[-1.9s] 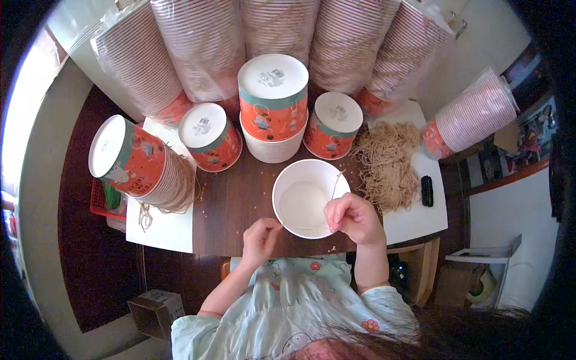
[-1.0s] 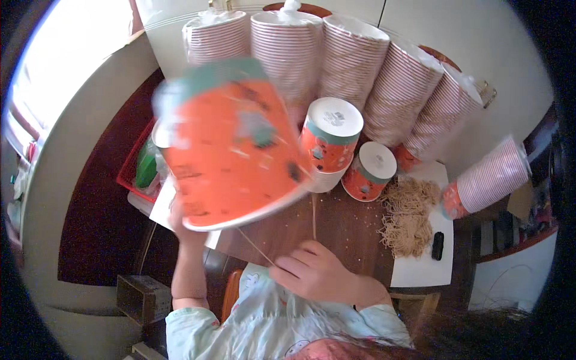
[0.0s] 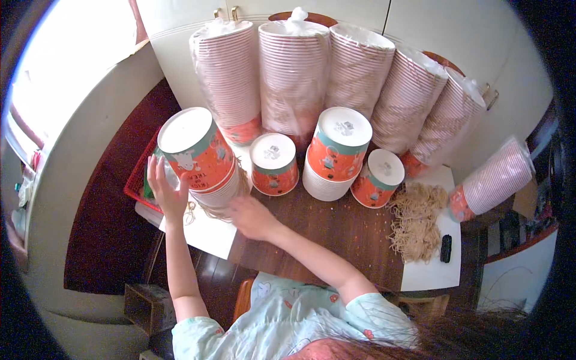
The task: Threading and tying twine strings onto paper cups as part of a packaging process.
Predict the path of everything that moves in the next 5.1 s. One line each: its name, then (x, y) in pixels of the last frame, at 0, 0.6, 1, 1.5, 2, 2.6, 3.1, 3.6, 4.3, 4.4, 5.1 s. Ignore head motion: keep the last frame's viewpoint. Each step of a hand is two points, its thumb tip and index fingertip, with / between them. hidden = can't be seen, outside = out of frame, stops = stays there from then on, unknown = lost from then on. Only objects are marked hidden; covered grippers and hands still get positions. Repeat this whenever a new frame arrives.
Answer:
orange printed paper cup: (275, 165) (272, 176) (325, 235) (349, 241) (344, 249) (352, 247) (356, 247) (357, 248) (347, 250) stops
piece of tan twine: hidden hidden hidden hidden hidden (400, 200) (396, 207) (370, 232) (372, 238) stops
left hand: (184, 171)/(164, 158) (194, 167)/(191, 150) (274, 216)/(271, 190) (320, 235)/(323, 213) (312, 238)/(318, 227) (322, 226)/(327, 215) (352, 228)/(359, 225) (347, 240)/(346, 239) (307, 245)/(310, 239) (307, 247)/(310, 241) (307, 253)/(309, 247)
right hand: (237, 222)/(229, 215) (284, 187)/(284, 182) (371, 230)/(368, 229) (368, 238)/(358, 233) (388, 232)/(388, 229) (404, 206)/(404, 206) (383, 218)/(383, 216) (367, 233)/(367, 216) (324, 249)/(323, 247) stops

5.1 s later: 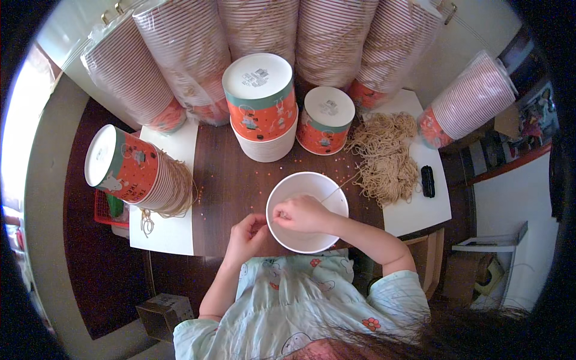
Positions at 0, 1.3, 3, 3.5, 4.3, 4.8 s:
right hand: (278, 220)/(279, 218) (290, 219)/(284, 216) (271, 219)/(274, 216) (272, 219)/(274, 215) (273, 221)/(271, 212) (272, 225)/(269, 221)

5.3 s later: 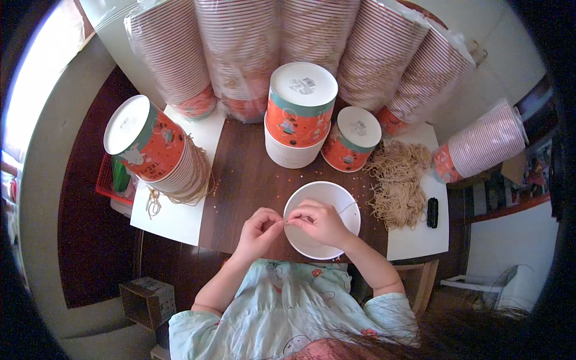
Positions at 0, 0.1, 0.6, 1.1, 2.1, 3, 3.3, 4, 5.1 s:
orange printed paper cup: (322, 220) (322, 220) (322, 220) (320, 222) (313, 216) (313, 216) (313, 216) (313, 216) (307, 214)
piece of tan twine: (344, 210) (344, 210) (344, 210) (343, 208) (335, 203) (269, 253) (274, 253) (278, 244) (273, 269)
left hand: (281, 225)/(281, 222) (280, 224)/(279, 222) (277, 225)/(276, 217) (284, 224)/(284, 224) (276, 226)/(274, 219) (266, 240)/(266, 235) (263, 242)/(263, 238) (275, 254)/(279, 253) (276, 244)/(278, 246)
right hand: (291, 222)/(292, 218) (291, 222)/(293, 218) (291, 222)/(292, 220) (292, 221)/(292, 219) (284, 222)/(286, 219) (274, 289)/(269, 286) (272, 285)/(269, 284) (271, 269)/(275, 250) (275, 305)/(279, 303)

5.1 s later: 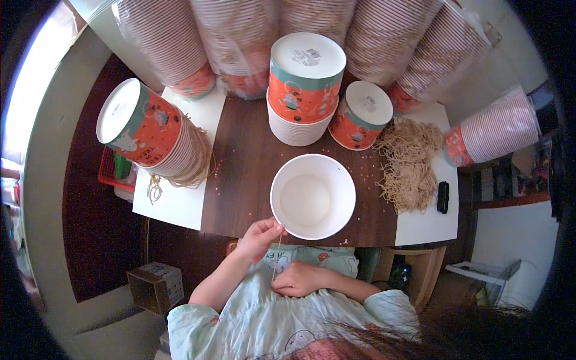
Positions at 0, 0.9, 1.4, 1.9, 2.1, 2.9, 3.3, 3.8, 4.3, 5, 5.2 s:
orange printed paper cup: (313, 196) (309, 195) (307, 194) (344, 177) (342, 173) (332, 178) stops
piece of tan twine: (277, 255) (298, 243) (348, 248) (382, 200) (327, 221) (361, 219) stops
left hand: (281, 228)/(283, 230) (264, 213)/(263, 217) (315, 162)/(315, 149) (312, 179)/(306, 171) (309, 190)/(302, 184) (299, 200)/(297, 190) stops
right hand: (280, 292)/(284, 289) (333, 274)/(323, 260) (425, 267)/(424, 266) (373, 206)/(378, 204) (326, 198)/(330, 195) (318, 196)/(319, 183) (302, 198)/(305, 192) stops

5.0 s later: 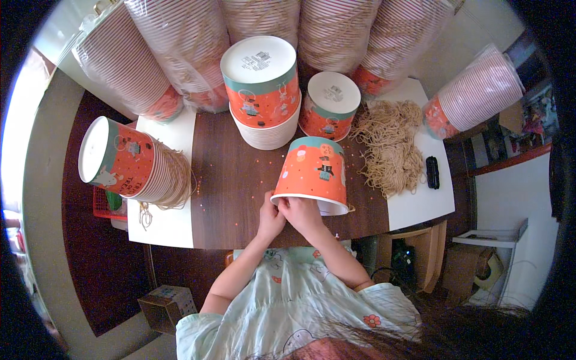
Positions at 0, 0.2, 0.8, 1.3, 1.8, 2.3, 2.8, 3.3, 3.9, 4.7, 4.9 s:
orange printed paper cup: (312, 175) (312, 174) (316, 180) (310, 175) (314, 196) (320, 178) (319, 173) (319, 167) (316, 166) stops
piece of tan twine: (351, 208) (351, 208) (359, 210) (290, 144) (326, 189) (363, 205) (358, 209) (360, 195) (356, 193) stops
left hand: (284, 201)/(279, 192) (285, 201)/(279, 192) (289, 215)/(281, 204) (287, 222)/(281, 211) (278, 221)/(274, 222) (282, 211)/(278, 207) (281, 201)/(276, 197) stops
right hand: (282, 199)/(282, 192) (281, 200)/(282, 192) (279, 212)/(285, 201) (292, 218)/(294, 210) (295, 224)/(295, 219) (317, 186)/(318, 170) (307, 207)/(306, 198) (305, 202)/(305, 190) (312, 208)/(314, 201) (293, 196)/(294, 188) (293, 198)/(291, 187)

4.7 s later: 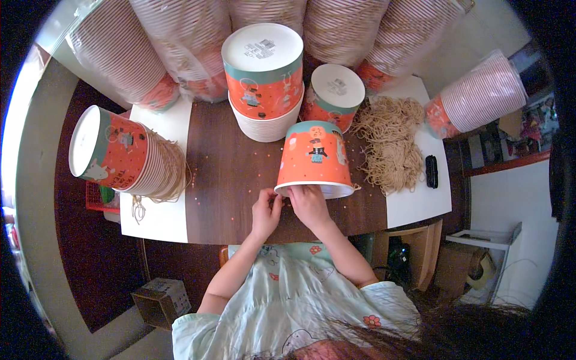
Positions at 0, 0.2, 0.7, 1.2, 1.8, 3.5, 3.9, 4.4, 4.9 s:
orange printed paper cup: (315, 158) (315, 158) (315, 159) (314, 158) (321, 176) (322, 185) stops
piece of tan twine: (356, 187) (356, 187) (357, 186) (356, 183) (297, 219) (299, 207) (294, 212) (290, 220) (289, 212)
left hand: (279, 195)/(275, 192) (279, 196)/(275, 192) (279, 196)/(275, 192) (276, 195)/(277, 188) (292, 213)/(293, 208) (295, 215)/(295, 212) (284, 209)/(283, 208) (291, 218)/(282, 212) (279, 213)/(273, 204)
right hand: (291, 191)/(292, 182) (291, 192)/(290, 181) (289, 193)/(288, 179) (287, 192)/(285, 181) (298, 207)/(299, 203) (312, 212)/(306, 210) (308, 212)/(309, 208) (296, 220)/(293, 202) (297, 214)/(298, 202)

